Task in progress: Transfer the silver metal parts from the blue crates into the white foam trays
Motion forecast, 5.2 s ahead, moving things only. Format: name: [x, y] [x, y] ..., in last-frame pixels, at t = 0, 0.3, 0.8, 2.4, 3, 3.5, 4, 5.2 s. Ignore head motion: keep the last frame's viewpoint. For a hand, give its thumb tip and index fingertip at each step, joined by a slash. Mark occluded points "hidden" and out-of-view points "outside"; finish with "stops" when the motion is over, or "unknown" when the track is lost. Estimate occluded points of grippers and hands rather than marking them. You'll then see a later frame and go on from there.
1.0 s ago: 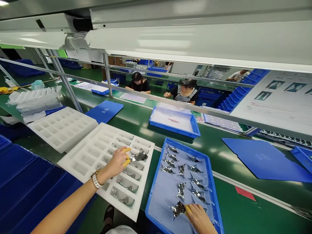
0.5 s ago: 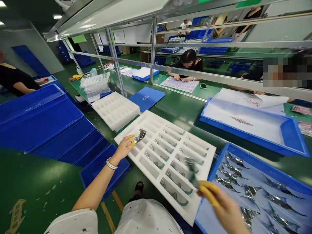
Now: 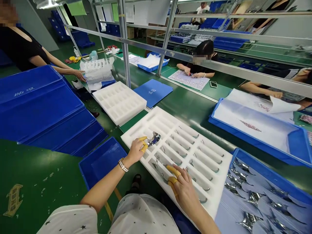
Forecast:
curved silver metal part: [154, 138] [155, 140] [154, 140] hidden [167, 118] stops
curved silver metal part: hidden hidden hidden hidden hidden hidden outside [256, 200]
left hand: [146, 146]/[147, 147] [146, 147]/[148, 148] [145, 145]/[146, 148] [144, 124]/[144, 120] [143, 121]/[143, 120] [172, 124]/[173, 116] outside [235, 200]/[236, 203]
right hand: [172, 181]/[169, 183] [172, 177]/[167, 182] [170, 175]/[167, 177] unknown

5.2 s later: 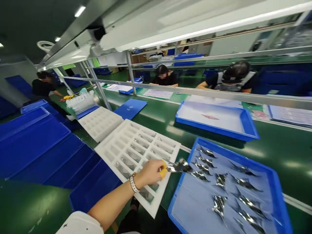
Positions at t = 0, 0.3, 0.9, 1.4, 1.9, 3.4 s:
curved silver metal part: [179, 167] [127, 137] [126, 138] [130, 136] [134, 137] [130, 138]
left hand: [164, 171]/[165, 173] [118, 143]/[119, 145] [111, 138]/[111, 140] [113, 135]/[112, 135] [119, 130]/[118, 131] unknown

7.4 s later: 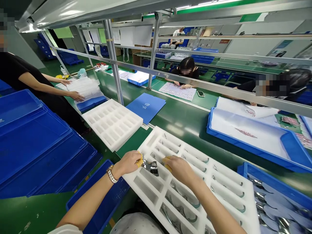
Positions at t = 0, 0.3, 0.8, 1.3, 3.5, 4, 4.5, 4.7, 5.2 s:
curved silver metal part: [151, 167] [158, 169] [158, 170] [154, 168] hidden [153, 168] stops
curved silver metal part: hidden hidden hidden hidden [231, 204] [130, 163] [136, 164] [135, 163] [140, 173]
curved silver metal part: hidden hidden hidden hidden [262, 218] [151, 175] [150, 177] [150, 175] [150, 178]
left hand: [139, 160]/[137, 164] [146, 159]/[145, 161] [150, 153]/[148, 156] [140, 152]/[145, 143] [214, 198]/[206, 189] [127, 165]/[130, 164] [131, 165]/[134, 164] [131, 164]/[135, 163] [131, 169]/[131, 174]
right hand: [169, 163]/[165, 166] [169, 176]/[163, 177] [169, 176]/[165, 180] [168, 174]/[163, 179] outside [166, 186]/[159, 187] [165, 185]/[159, 191] [163, 184]/[158, 190] [157, 181]/[149, 174]

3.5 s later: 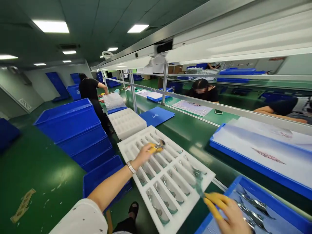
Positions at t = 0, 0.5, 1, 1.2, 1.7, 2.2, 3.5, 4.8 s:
curved silver metal part: [159, 146] [126, 136] [129, 138] [129, 137] [128, 137] [127, 144] [129, 148] [130, 154]
curved silver metal part: [199, 182] [137, 150] stops
left hand: [157, 148]/[157, 148] [124, 138]/[126, 139] [126, 139]/[128, 140] [126, 138]/[128, 139] [125, 139]/[124, 141] [125, 136]/[124, 140] [126, 142]/[131, 140] [145, 135]/[147, 130]
right hand: [209, 204]/[205, 198] [143, 155]/[139, 156] [142, 154]/[138, 156] [142, 154]/[138, 157] [134, 142]/[132, 139] [131, 150]/[130, 152] [137, 154]/[134, 157] outside

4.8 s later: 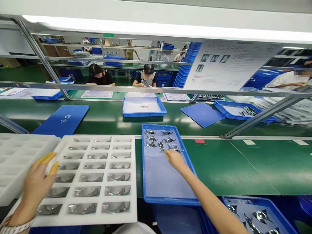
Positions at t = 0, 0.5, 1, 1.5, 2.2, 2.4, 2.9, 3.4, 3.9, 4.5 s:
curved silver metal part: [151, 138] [151, 138] [154, 139] [85, 149] [29, 198] [32, 194] [40, 184] [51, 181] [40, 174] [74, 146]
curved silver metal part: [174, 149] [175, 149] [151, 141] [124, 132] [63, 178] [71, 175] stops
left hand: [56, 163]/[57, 153] [151, 141]/[152, 142] [153, 142]/[153, 142] [71, 161]/[75, 158] [3, 217]/[18, 212] [5, 214]/[18, 209] [15, 209]/[24, 203] [15, 207]/[24, 203] [13, 192]/[20, 191] [47, 174]/[51, 173]
right hand: [168, 154]/[165, 154] [182, 150]/[179, 151] unknown

